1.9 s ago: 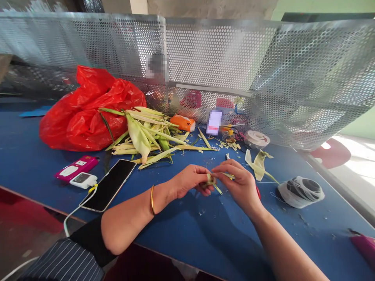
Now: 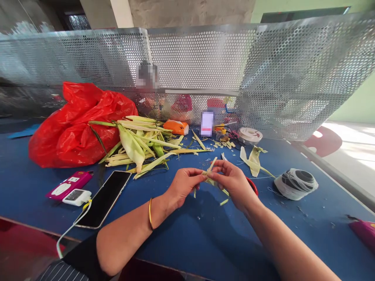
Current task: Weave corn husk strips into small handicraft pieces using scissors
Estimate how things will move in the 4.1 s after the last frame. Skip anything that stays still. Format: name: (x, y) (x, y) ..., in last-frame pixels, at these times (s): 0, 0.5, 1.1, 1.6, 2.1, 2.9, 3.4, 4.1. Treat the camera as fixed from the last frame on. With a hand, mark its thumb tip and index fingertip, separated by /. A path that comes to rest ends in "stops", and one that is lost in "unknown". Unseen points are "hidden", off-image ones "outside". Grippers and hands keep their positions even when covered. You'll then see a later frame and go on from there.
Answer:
left hand: (211, 176)/(209, 177) (205, 174)/(203, 174) (204, 171)/(204, 171) (212, 180)/(211, 178) (209, 177)/(209, 174) (205, 177)/(208, 175) (204, 178)/(207, 177) (203, 180)/(205, 170)
right hand: (207, 172)/(210, 166) (200, 182)/(209, 177) (208, 175)/(205, 173) (223, 161)/(218, 162) (214, 175)/(222, 188) (212, 181)/(215, 193) (206, 177)/(213, 193) (204, 175)/(207, 188)

